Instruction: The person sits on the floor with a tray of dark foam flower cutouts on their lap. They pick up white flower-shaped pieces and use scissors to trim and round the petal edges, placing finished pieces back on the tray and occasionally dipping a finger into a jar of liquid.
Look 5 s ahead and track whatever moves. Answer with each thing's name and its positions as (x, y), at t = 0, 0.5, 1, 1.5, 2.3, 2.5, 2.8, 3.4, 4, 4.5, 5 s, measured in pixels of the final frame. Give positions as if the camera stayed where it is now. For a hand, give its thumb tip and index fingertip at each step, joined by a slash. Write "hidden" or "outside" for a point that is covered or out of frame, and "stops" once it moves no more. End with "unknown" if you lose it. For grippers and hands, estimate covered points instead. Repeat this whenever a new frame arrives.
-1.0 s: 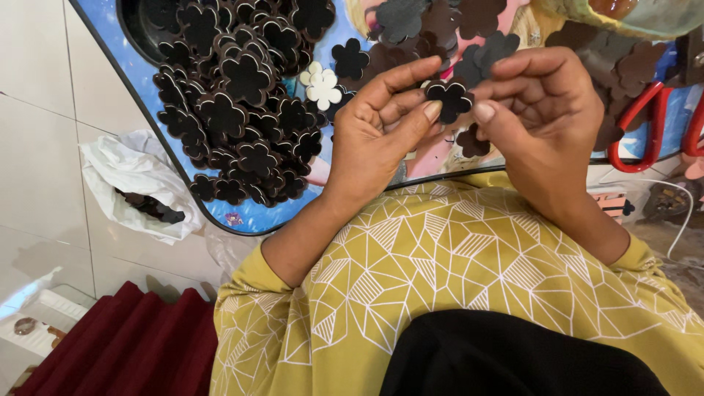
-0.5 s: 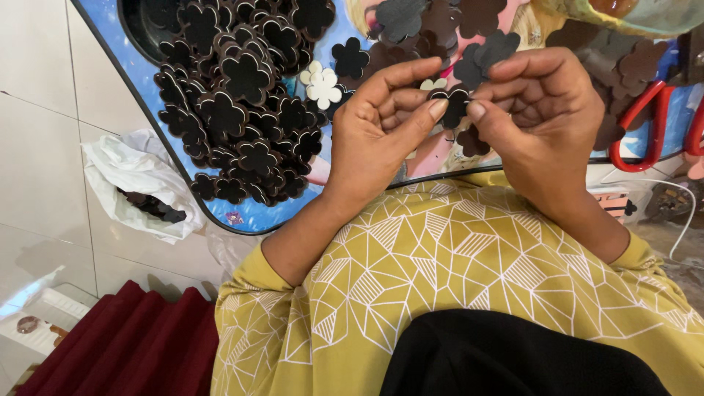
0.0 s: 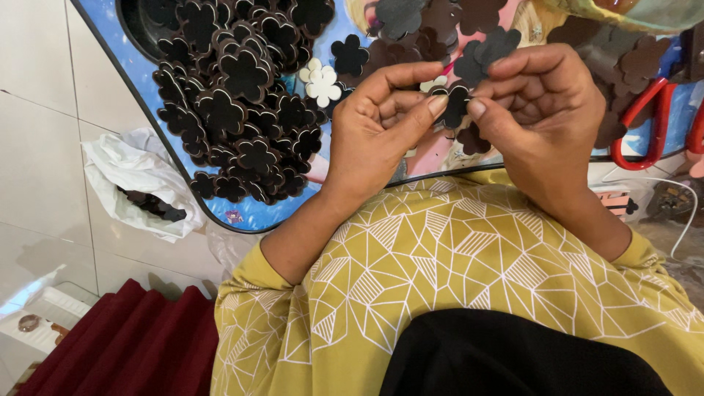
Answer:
layered black flower cutout with white and brown edging: (452, 105) (450, 104) (450, 113) (287, 65) outside outside outside outside outside hidden hidden
dark brown flower cutout: hidden hidden hidden hidden hidden hidden hidden hidden (429, 78) (409, 64) (413, 51)
small white flower cutout: (435, 85) (435, 85) (435, 85) (435, 85) (435, 85) (435, 85) (435, 85) (435, 85) (435, 85) (435, 85) (456, 97)
left hand: (434, 108)/(434, 70) (446, 119)/(441, 61) (451, 127)/(447, 72) (304, 88)/(252, 43) (344, 54)/outside (346, 60)/(318, 0) (349, 55)/outside (397, 78)/(392, 39) (404, 82)/(395, 78) (392, 70)/(383, 59) (437, 101)/(447, 74)
right hand: (478, 99)/(505, 67) (481, 101)/(507, 70) (480, 105)/(488, 75) (506, 106)/(516, 81) (533, 65)/outside (538, 57)/outside (549, 66)/outside (576, 104)/(635, 54) (659, 148)/(557, 108) (441, 102)/(457, 53) (466, 104)/(499, 83)

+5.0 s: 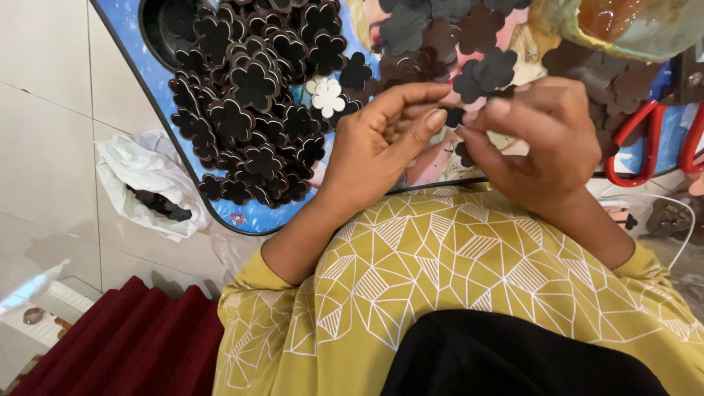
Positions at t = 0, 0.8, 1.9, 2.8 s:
left hand: (438, 116)/(447, 90) (425, 112)/(434, 76) (426, 115)/(431, 72) (420, 114)/(421, 67)
right hand: (465, 119)/(495, 102) (475, 124)/(475, 107) (477, 132)/(456, 117) (471, 113)/(491, 103)

